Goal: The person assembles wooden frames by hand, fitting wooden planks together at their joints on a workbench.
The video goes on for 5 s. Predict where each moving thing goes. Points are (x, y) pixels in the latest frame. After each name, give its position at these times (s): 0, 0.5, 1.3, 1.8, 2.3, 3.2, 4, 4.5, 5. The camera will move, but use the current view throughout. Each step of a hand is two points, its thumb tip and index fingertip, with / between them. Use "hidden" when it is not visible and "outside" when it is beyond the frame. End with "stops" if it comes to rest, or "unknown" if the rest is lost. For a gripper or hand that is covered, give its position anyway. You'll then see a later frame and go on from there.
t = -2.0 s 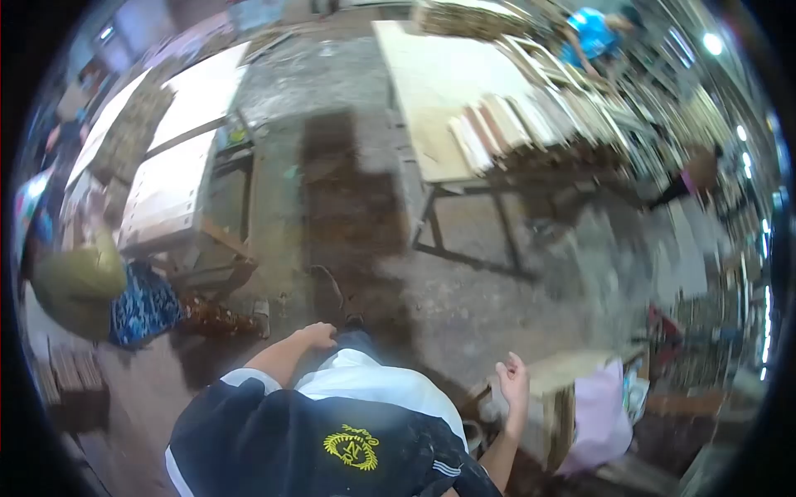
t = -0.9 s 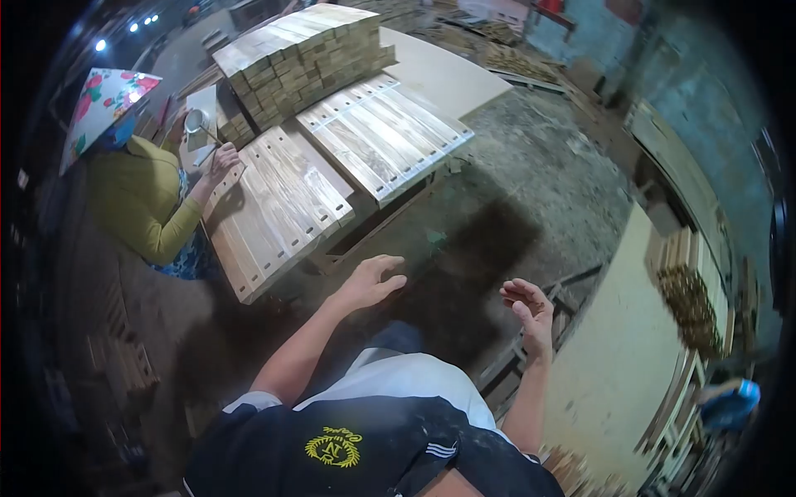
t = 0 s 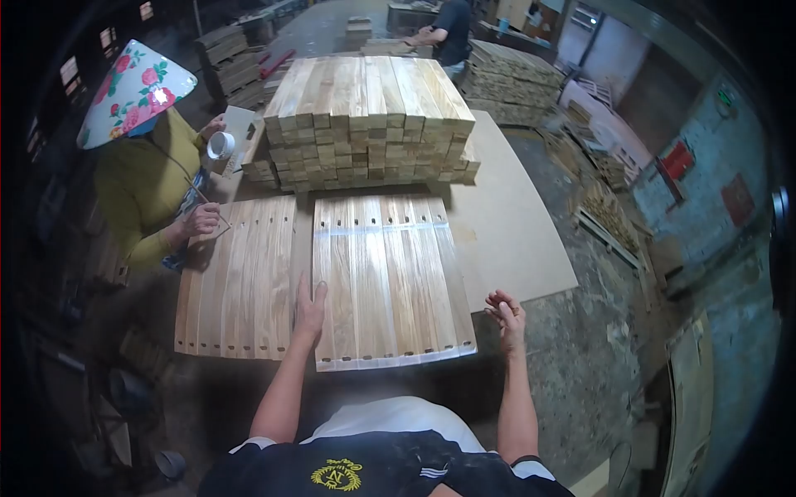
long mortised wooden plank: (453, 272) (442, 280) (491, 330) (473, 337) (508, 398) (486, 380) (502, 341) stops
long mortised wooden plank: (435, 275) (428, 281) (474, 321) (462, 329) (507, 378) (499, 377) (513, 348) stops
long mortised wooden plank: (417, 277) (414, 280) (460, 311) (454, 318) (510, 354) (519, 371) (530, 353) stops
long mortised wooden plank: (397, 280) (400, 279) (445, 301) (445, 309) (507, 336) (526, 370) (532, 365) stops
long mortised wooden plank: (377, 281) (384, 278) (430, 288) (438, 297) (505, 315) (537, 368) stops
long mortised wooden plank: (358, 282) (369, 275) (417, 275) (430, 285) (504, 295) (547, 366) (549, 375) stops
pair of long mortised wooden planks: (332, 282) (333, 280) (382, 264) (401, 265) (496, 272) (558, 364) (562, 382) stops
pair of short tenoned wooden rails: hidden hidden hidden hidden hidden hidden outside (604, 477) (519, 371)
left hand: (322, 285)/(305, 274) (315, 273)/(324, 265) (381, 238)/(384, 247) (404, 234)/(409, 241) (524, 245)/(508, 261) (587, 368)/(577, 366) (518, 300)/(533, 299) (505, 301)/(517, 299) (558, 366)/(542, 385)
right hand: (502, 302)/(498, 290) (477, 275)/(468, 261) (506, 304)/(502, 293) (503, 319)/(499, 311) (541, 370)/(528, 375) (518, 355)/(489, 346) outside (602, 472)/(596, 470) (518, 401)/(535, 398)

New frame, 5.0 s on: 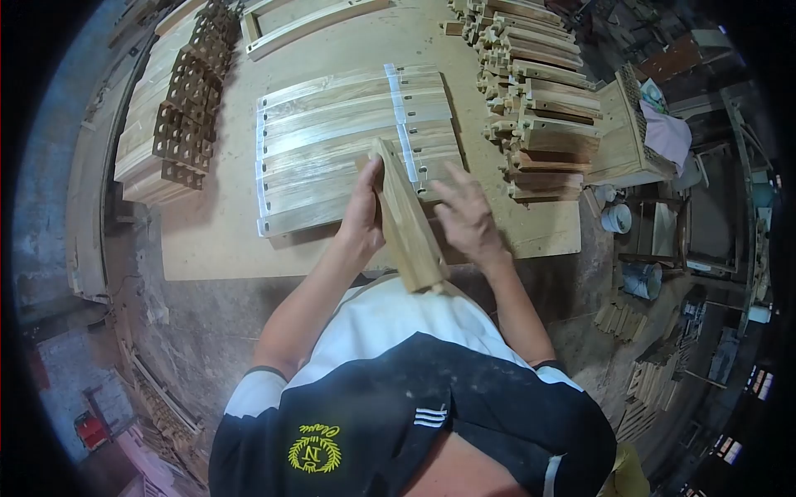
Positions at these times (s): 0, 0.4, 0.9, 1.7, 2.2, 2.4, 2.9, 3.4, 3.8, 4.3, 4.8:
long mortised wooden plank: (326, 216) (326, 216) (326, 216) (326, 216) (326, 216) (326, 216) (326, 216) (326, 216) (326, 216) (326, 216) (322, 238)
pair of short tenoned wooden rails: (404, 217) (425, 139) (426, 141) (413, 155) stops
short thick tenoned wooden rail: hidden hidden hidden (134, 192) (129, 202) (132, 233) (187, 186) (222, 173) (232, 183) (241, 200) (241, 200)
left hand: (375, 156)/(403, 165) (434, 94)/(430, 101) (445, 120)/(426, 119) (260, 175)/(228, 178) (147, 200)/(146, 198) (155, 260)/(159, 232) (200, 233)/(215, 217) (199, 173)/(197, 143) (224, 177)/(208, 161) (184, 226)/(192, 196) (218, 258)/(240, 253)
right hand: (445, 204)/(437, 182) (434, 166)/(434, 150) (432, 163)/(427, 146) (446, 240)/(451, 233) (248, 223)/(246, 212) (218, 228)/(219, 221) (190, 204)/(196, 176) (242, 194)/(233, 162) (251, 207)/(230, 175) (383, 194)/(397, 175) (461, 201)/(458, 204)

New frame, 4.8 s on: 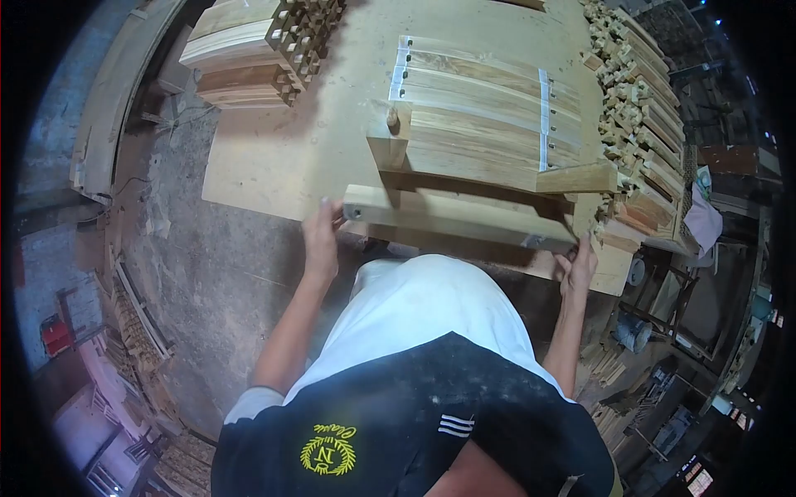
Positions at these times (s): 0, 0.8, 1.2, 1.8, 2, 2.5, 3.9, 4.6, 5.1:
long mortised wooden plank: (463, 220) (549, 139) (534, 152) (511, 146) (499, 133) (530, 206) outside stops
long mortised wooden plank: (475, 144) (475, 144) (475, 144) (475, 144) (475, 144) (475, 144) (489, 151) (516, 174) (508, 197)
long mortised wooden plank: (478, 124) (478, 124) (478, 124) (478, 124) (478, 124) (478, 124) (490, 135) (519, 156) (514, 174)
left hand: (324, 200)/(349, 201) (398, 90)/(403, 65) (386, 101)/(391, 69) (331, 45)/(354, 6) (639, 107)/(589, 11) (521, 244)/(510, 207) (398, 110)/(394, 112) (373, 119)/(381, 122) (376, 117)/(371, 112)
right hand: (587, 233)/(573, 231) (684, 193)/(687, 187) (671, 186)/(671, 175) (665, 190)/(661, 178) (665, 188)/(662, 175) (661, 245)/(657, 224) (578, 152)/(577, 153) (616, 191)/(603, 185) (632, 195)/(628, 202)

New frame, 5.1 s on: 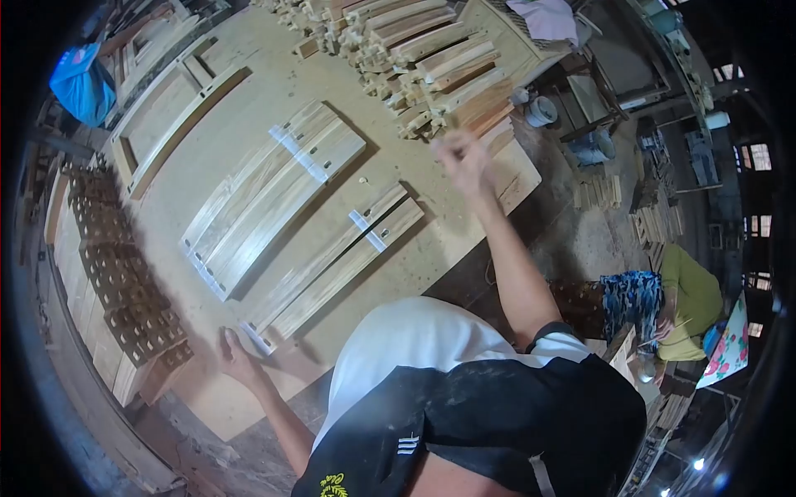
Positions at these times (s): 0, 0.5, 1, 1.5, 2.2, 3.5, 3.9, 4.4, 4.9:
pair of short tenoned wooden rails: hidden (501, 68) (501, 68) (501, 68) (461, 31) (375, 243) (381, 217) (387, 221) (409, 246)
left hand: (227, 332)/(223, 325) (254, 314)/(244, 304) (276, 311)/(261, 301) (293, 313)/(279, 302) (328, 317)/(311, 307) (286, 212)/(313, 194) (359, 169)/(357, 177) (385, 194)/(370, 192) (414, 226)/(379, 220)
right hand: (433, 145)/(442, 145) (480, 90)/(504, 99) (469, 55)/(492, 50) (500, 49)/(512, 46) (444, 26)/(461, 5) (452, 234)/(445, 234) (385, 222)/(379, 205) (396, 235)/(392, 223) (404, 237)/(400, 232)

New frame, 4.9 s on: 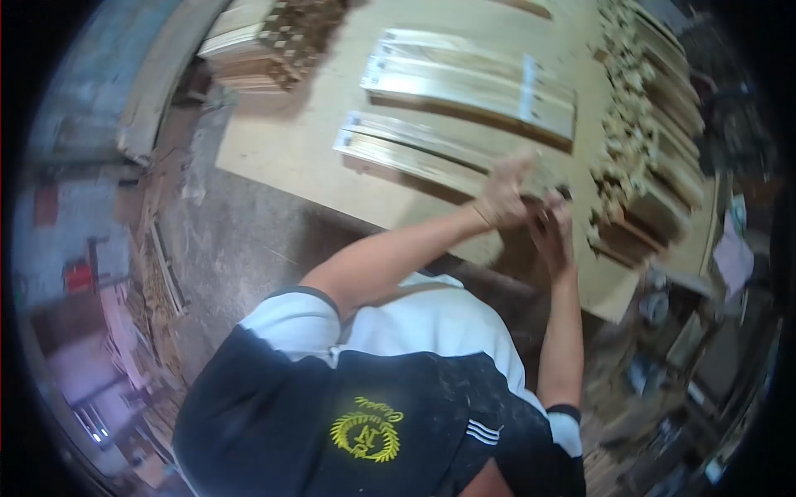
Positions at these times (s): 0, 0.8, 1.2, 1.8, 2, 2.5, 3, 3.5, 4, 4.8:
long mortised wooden plank: (435, 143) (435, 143) (435, 143) (435, 143) (435, 143) (435, 143) (435, 143) (443, 128) (417, 109) (446, 147)
pair of short tenoned wooden rails: (537, 205) (519, 194) stops
short thick tenoned wooden rail: (246, 65) (214, 86) (218, 140) (325, 81) (322, 89) (337, 119) (339, 129) stops
left hand: (554, 202)/(540, 168) (238, 89)/(238, 87) (217, 168)/(242, 150) (257, 53)/(294, 44) (307, 50)/(324, 48) (297, 102)/(299, 87) (293, 85)/(316, 89) (295, 77)/(331, 90) (214, 111)/(249, 83) (260, 95)/(282, 69)
right hand: (528, 208)/(534, 199) (368, 197)/(372, 184) (291, 152)/(291, 136) (313, 125)/(325, 103) (320, 132)/(334, 109) (332, 146)/(332, 123) (529, 239)/(532, 236) (595, 180)/(580, 176) (666, 226)/(659, 203) (635, 219)/(634, 202)

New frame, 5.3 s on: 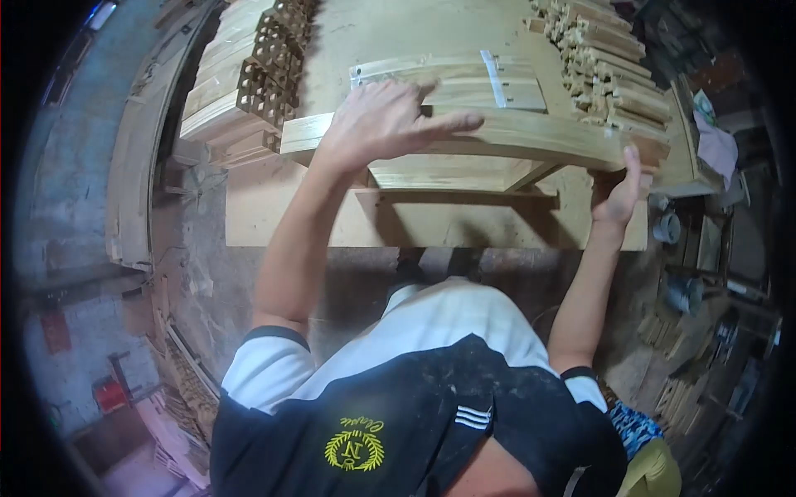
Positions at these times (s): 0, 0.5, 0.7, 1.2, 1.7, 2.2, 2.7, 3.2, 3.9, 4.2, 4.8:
long mortised wooden plank: (448, 178) (460, 167) (475, 79) outside outside outside outside outside outside outside hidden
long mortised wooden plank: (479, 133) (502, 213) (499, 125) (421, 20) (419, 7) stops
long mortised wooden plank: (463, 102) (463, 102) (463, 102) (463, 102) (453, 110) (455, 157) (478, 145) stops
long mortised wooden plank: (460, 91) (460, 91) (460, 91) (460, 91) (450, 96) (454, 140) (475, 125) stops
pair of short tenoned wooden rails: (535, 174) (538, 180) (538, 101) (454, 3) outside outside outside outside outside outside hidden
short thick tenoned wooden rail: (354, 176) (337, 121) (329, 97) (335, 19) outside outside outside outside outside outside hidden
pair of short tenoned wooden rails: hidden hidden hidden hidden hidden (644, 104) (644, 104) (644, 104) (665, 130) (667, 123) (619, 93)
left hand: (440, 149)/(419, 102) (423, 234)/(416, 190) (420, 138)/(412, 102) (399, 17)/outside (346, 85)/(334, 90) (345, 143)/(355, 141) (350, 102)/(349, 102) (393, 103)/(374, 77) (615, 114)/(608, 120) (585, 101)/(595, 107) (531, 84)/(528, 77)
right hand: (627, 149)/(618, 134) (638, 245)/(636, 204) (640, 180)/(644, 140) (574, 177)/(573, 177) (542, 88)/(548, 92) (543, 147)/(552, 144) (552, 101)/(564, 105) (639, 137)/(642, 138) (681, 126)/(688, 134) (672, 129)/(679, 126) (608, 102)/(607, 91)

